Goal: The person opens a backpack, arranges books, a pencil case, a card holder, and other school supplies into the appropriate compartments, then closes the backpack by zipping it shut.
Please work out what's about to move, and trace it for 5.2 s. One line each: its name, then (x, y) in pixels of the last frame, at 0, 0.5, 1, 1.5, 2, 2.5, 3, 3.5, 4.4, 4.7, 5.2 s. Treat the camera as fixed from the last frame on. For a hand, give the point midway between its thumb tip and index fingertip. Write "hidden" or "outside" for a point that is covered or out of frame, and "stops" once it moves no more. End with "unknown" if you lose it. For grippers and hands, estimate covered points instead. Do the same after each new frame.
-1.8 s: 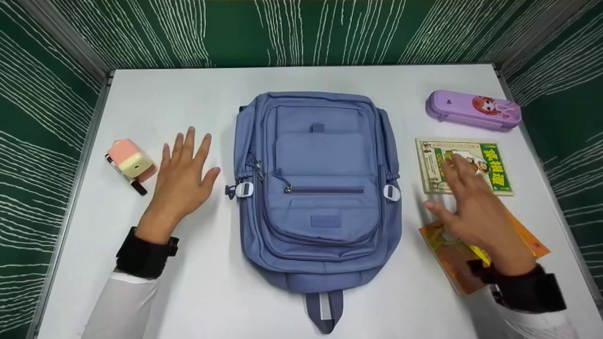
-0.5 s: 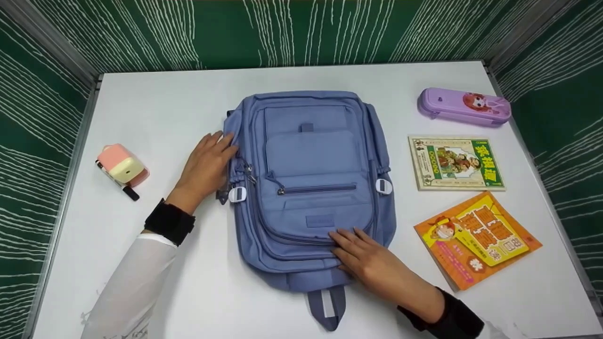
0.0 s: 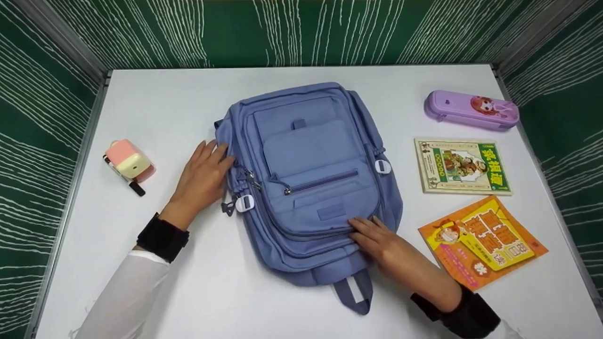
blue backpack: (309, 182) (305, 175) (299, 169) (295, 163) stops
left hand: (240, 165) (237, 177) (239, 195) (246, 209) (257, 218) (267, 224) (271, 226) stops
right hand: (372, 239) (384, 220) (389, 196) (391, 174) (390, 158) (386, 144) (386, 132) (342, 206) (311, 243) (321, 241) (330, 237)

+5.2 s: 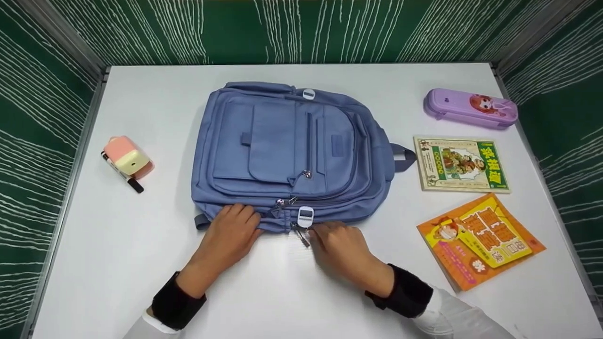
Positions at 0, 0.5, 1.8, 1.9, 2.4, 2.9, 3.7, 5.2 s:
left hand: (271, 223) (262, 218) (243, 204) (239, 199) (238, 187) (333, 231) (329, 235) (278, 235)
right hand: (329, 234) (359, 232) (394, 216) (391, 220) (376, 235) (365, 246) (368, 252) (395, 236)

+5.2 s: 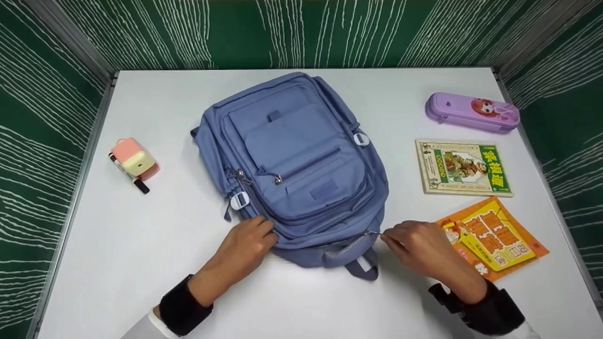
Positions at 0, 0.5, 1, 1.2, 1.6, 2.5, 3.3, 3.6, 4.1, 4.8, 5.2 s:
blue backpack: (296, 169) (305, 172) stops
left hand: (281, 236) (255, 221) (274, 225) (320, 238) (322, 238) (319, 241) (319, 242) (315, 235) (315, 210) (312, 177) (311, 168)
right hand: (397, 238) (409, 234) (407, 238) (402, 242) (408, 234) (412, 181) (402, 155) (432, 158) (476, 213) (481, 222) (484, 223)

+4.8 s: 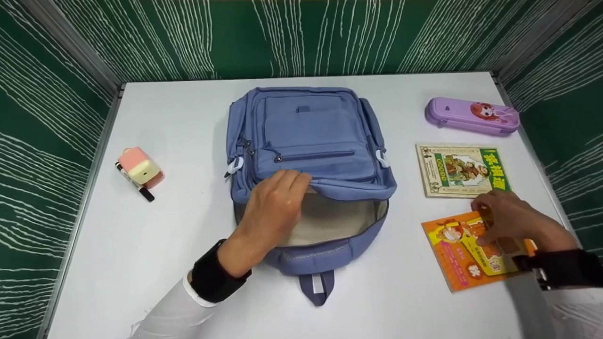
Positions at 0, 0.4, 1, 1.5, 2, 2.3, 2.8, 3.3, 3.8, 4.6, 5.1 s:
orange book: (481, 248) (479, 247) (472, 261) (436, 261) (378, 265) (349, 236) (342, 215) (344, 204) hidden hidden hidden
left hand: (312, 182) (311, 173) (309, 170) (305, 167) (309, 165) (312, 165) (314, 168) (312, 169) (311, 175) (314, 187) (313, 197)
right hand: (484, 225) (486, 226) (495, 234) (463, 231) (409, 234) (382, 211) (376, 191) (374, 185) (364, 179) (408, 196) (468, 155)

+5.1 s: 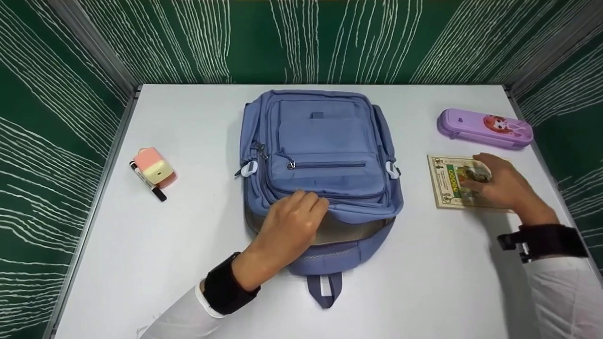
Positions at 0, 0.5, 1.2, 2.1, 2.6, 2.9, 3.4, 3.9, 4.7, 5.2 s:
green and cream book: (475, 184) (478, 183) (471, 190) (479, 197) (483, 206) (473, 216) (445, 238) (383, 276) (355, 229) (340, 211)
left hand: (328, 203) (331, 207) (330, 206) (327, 191) (330, 187) (330, 185) (332, 182) (336, 177) (334, 188) (330, 194)
right hand: (481, 168) (493, 165) (496, 178) (522, 192) (524, 205) (513, 210) (479, 217) (417, 242) (386, 209) (378, 204)

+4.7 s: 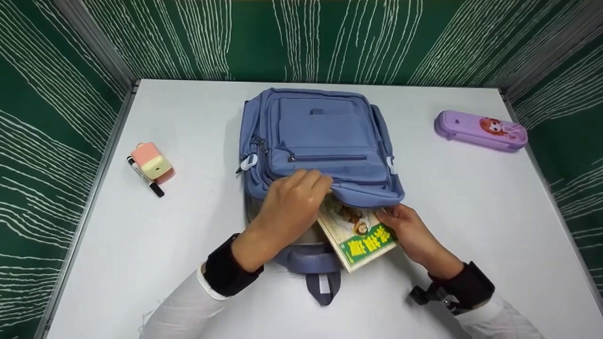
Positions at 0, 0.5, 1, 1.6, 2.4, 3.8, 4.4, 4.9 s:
green and cream book: (353, 226) (339, 208) hidden hidden hidden hidden hidden hidden
left hand: (334, 184) (330, 190) (331, 193) (332, 205) (328, 222) (263, 151) (261, 176) (268, 201)
right hand: (383, 208) (376, 202) (372, 196) (359, 249) (357, 238) (391, 238) (417, 219) (429, 199)

